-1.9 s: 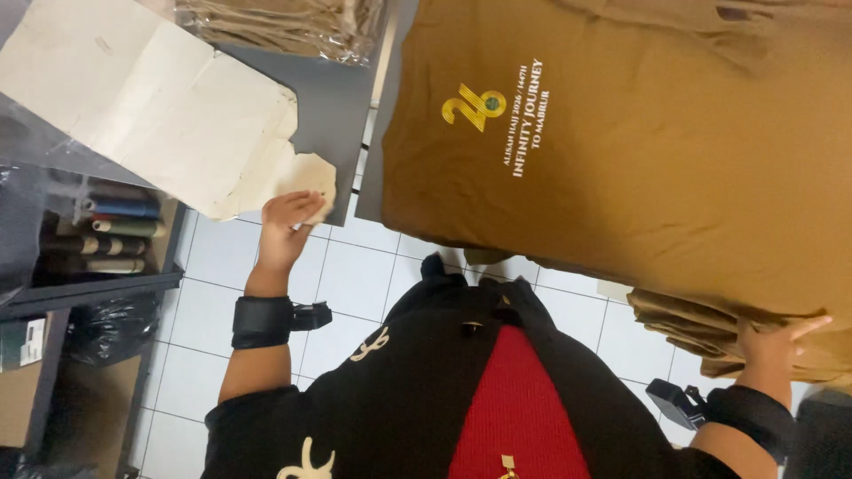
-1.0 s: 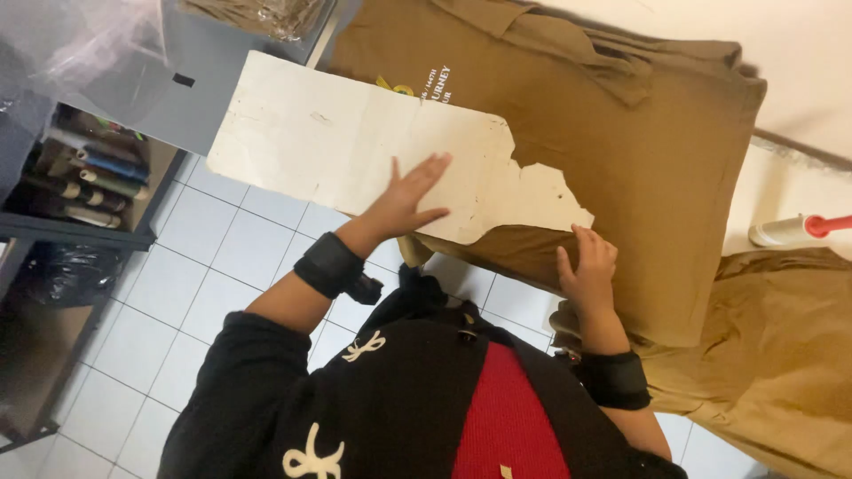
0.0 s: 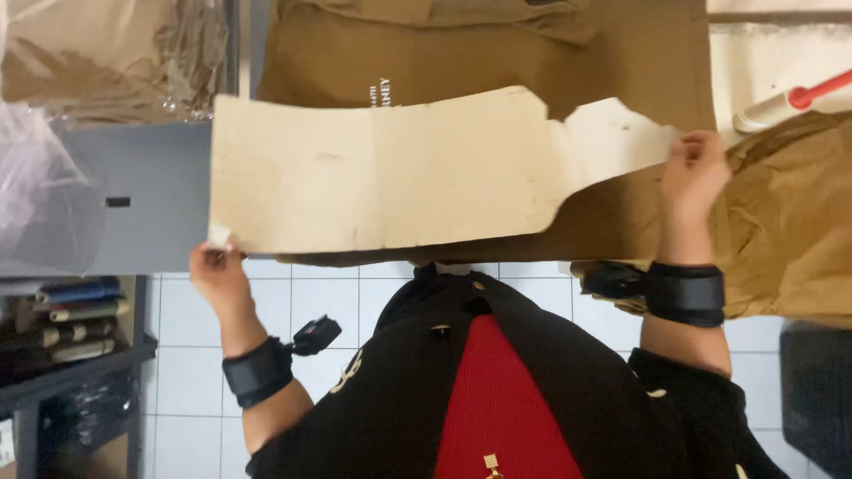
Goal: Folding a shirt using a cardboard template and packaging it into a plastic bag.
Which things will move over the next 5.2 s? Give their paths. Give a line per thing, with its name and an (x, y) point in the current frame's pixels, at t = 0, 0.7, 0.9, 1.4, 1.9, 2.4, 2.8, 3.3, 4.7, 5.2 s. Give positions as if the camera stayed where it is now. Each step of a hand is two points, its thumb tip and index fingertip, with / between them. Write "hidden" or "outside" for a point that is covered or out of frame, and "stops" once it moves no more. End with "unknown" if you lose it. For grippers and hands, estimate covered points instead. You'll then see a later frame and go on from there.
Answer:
white cardboard template: (419, 173) (458, 147) (456, 142) (454, 146) (456, 144) (452, 121) stops
brown long-sleeved shirt: (486, 73) (486, 73) (486, 73) (486, 73) (486, 73) (486, 73) (483, 209) (463, 179) (457, 138) (459, 153)
left hand: (231, 245)/(221, 244) (303, 233)/(285, 224) (298, 228)/(278, 221) (296, 230)/(280, 228) (298, 230)/(284, 226) (303, 263)/(278, 264) (337, 288)/(311, 272) (356, 307)/(351, 298) (258, 83)/(237, 52) (342, 238)/(338, 210)
right hand: (677, 145)/(683, 141) (554, 232)/(561, 197) (554, 230)/(568, 200) (554, 235)/(558, 207) (562, 237)/(566, 203) (574, 231)/(586, 206) (631, 239)/(656, 220) (655, 229)/(661, 228) (626, 132)/(649, 104) (556, 220)/(563, 189)

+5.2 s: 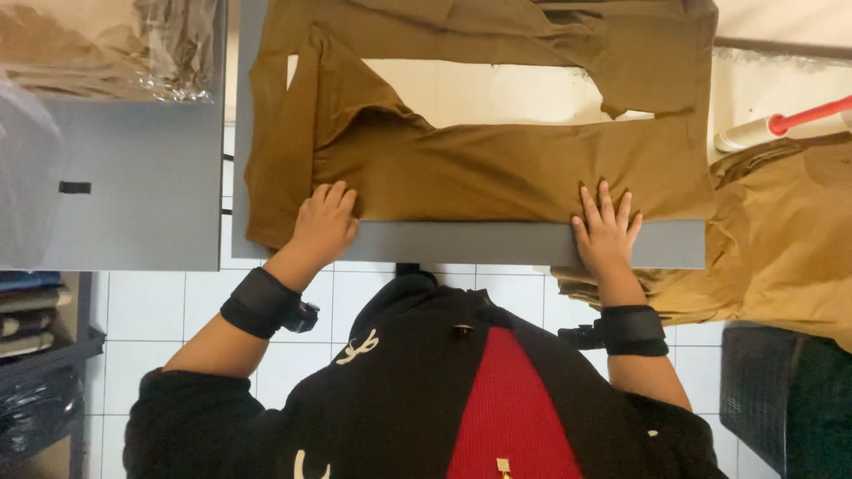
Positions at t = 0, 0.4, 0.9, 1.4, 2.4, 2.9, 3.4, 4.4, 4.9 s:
brown long-sleeved shirt: (479, 140) (482, 144) (473, 148) (457, 169) (444, 190) (452, 169) (459, 156) (475, 159) (457, 169)
left hand: (353, 223)/(351, 192) (363, 219)/(351, 194) (356, 210)/(337, 181) (243, 236)/(232, 233) (304, 208)/(290, 177) (205, 102)/(216, 108) (331, 213)/(324, 164) (296, 278)/(280, 233) (277, 212)/(266, 169)
right hand: (573, 219)/(583, 187) (635, 230)/(666, 210) (698, 230)/(709, 227) (552, 203)/(554, 193) (317, 189)/(315, 146) (419, 86)/(385, 68) unknown

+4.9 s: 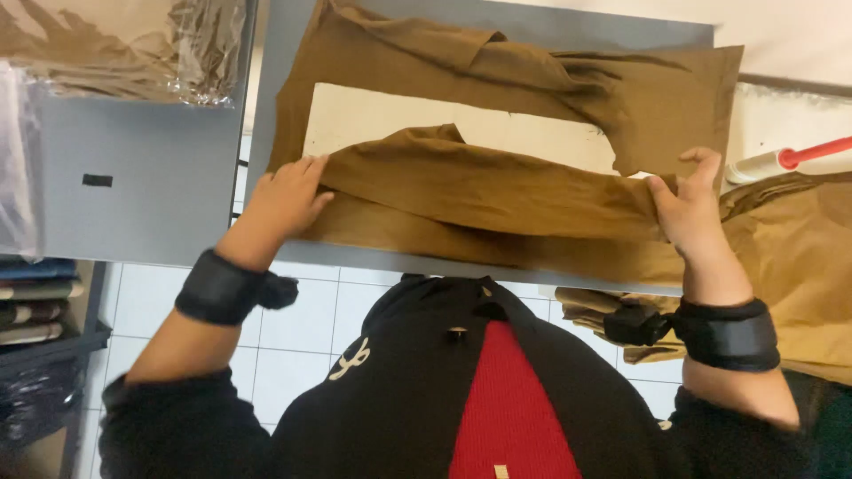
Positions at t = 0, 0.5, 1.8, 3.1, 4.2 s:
left hand: (329, 199)/(323, 156) (337, 167)/(326, 159) (424, 82)/(421, 77) (377, 234)/(354, 190) (344, 207)/(330, 165)
right hand: (661, 173)/(685, 159) (699, 158)/(706, 106) (618, 242)/(632, 208) (587, 233)/(602, 202) (598, 229)/(602, 194)

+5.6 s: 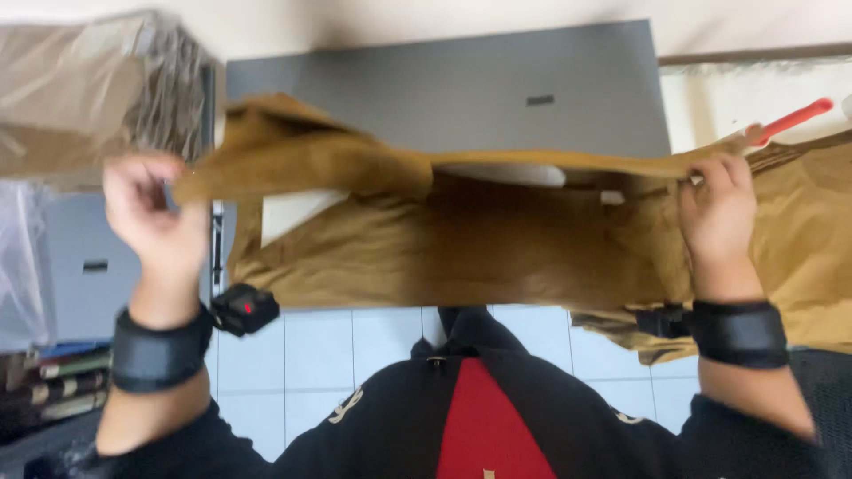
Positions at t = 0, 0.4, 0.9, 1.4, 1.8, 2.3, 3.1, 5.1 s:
brown long-sleeved shirt: (473, 213) (469, 207) (469, 220) (454, 230) (461, 231) (452, 237) (458, 254) (450, 241)
lint roller with red handle: (772, 130) (772, 130) (772, 130) (772, 130) (772, 130) (772, 130) (772, 130) (778, 215)
left hand: (205, 187)/(180, 182) (346, 367)/(350, 351) (378, 366)/(375, 357) (323, 318)/(329, 285) (330, 313)/(324, 293) (311, 301)/(309, 297) (303, 224)/(285, 202) (348, 285)/(319, 250)
right hand: (683, 184)/(688, 180) (566, 272)/(572, 254) (389, 305)/(397, 277) (375, 379)/(372, 371) (460, 404)/(461, 382) (581, 390)/(577, 369) (590, 235)/(614, 204) (814, 201)/(830, 175)

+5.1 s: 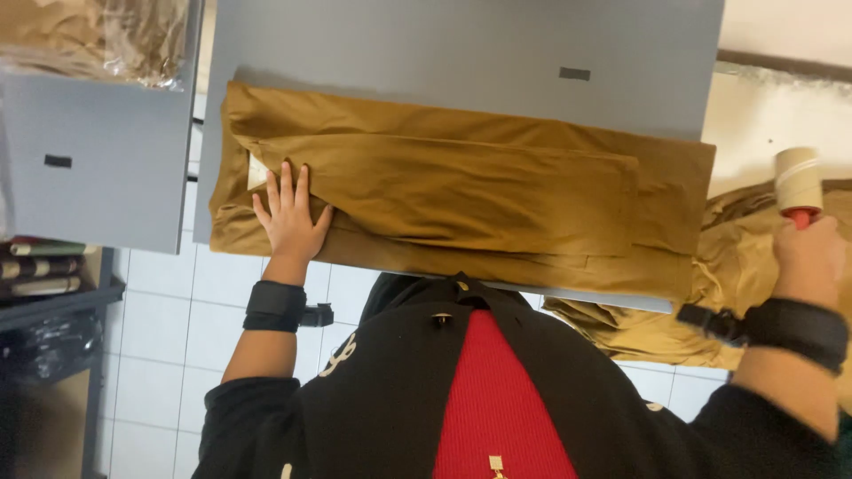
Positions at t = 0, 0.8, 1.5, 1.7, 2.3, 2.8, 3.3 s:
lint roller with red handle: (800, 200) (696, 235) (678, 260) (568, 192) (663, 167) (744, 168) (754, 150)
left hand: (330, 209)/(302, 166) (333, 206)/(311, 158) (330, 197)/(306, 151) (329, 198)/(306, 149) (328, 199)/(306, 151) (337, 197)/(316, 149) (332, 198)/(313, 148)
right hand: (842, 191)/outside (663, 262)/(698, 248) (646, 277)/(683, 266) (560, 236)/(583, 208) (636, 205)/(676, 181) (734, 187)/(750, 186) (787, 149)/(791, 143)

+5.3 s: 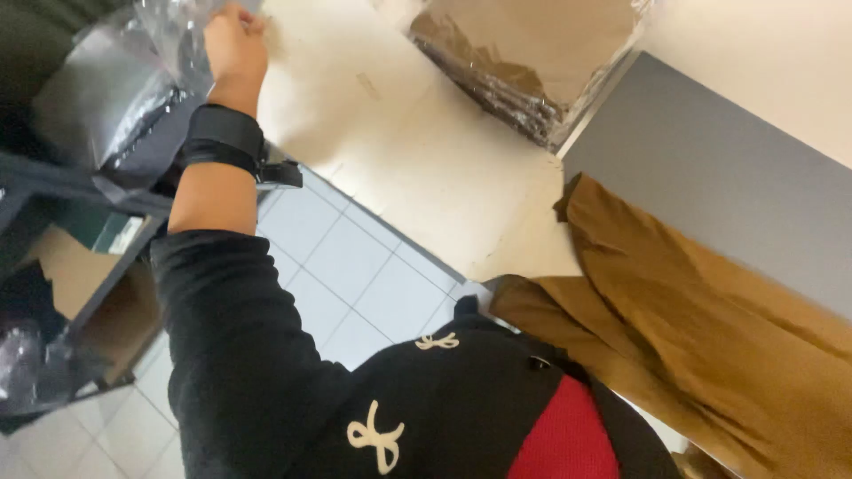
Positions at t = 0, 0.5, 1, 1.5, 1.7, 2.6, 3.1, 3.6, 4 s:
white cardboard template: (406, 140) (383, 76) (401, 129) (459, 222) stops
brown long-sleeved shirt: (706, 339) (706, 339) (699, 342) (637, 303) (651, 293) (707, 326) (651, 300) (671, 299) (671, 299)
left hand: (256, 22)/(246, 20) outside (433, 256)/(451, 217) (540, 290)/(543, 250) (555, 265)/(560, 231) (701, 368)/(720, 323) (712, 368)/(715, 304) (645, 404)/(695, 399) (653, 402)/(692, 383)

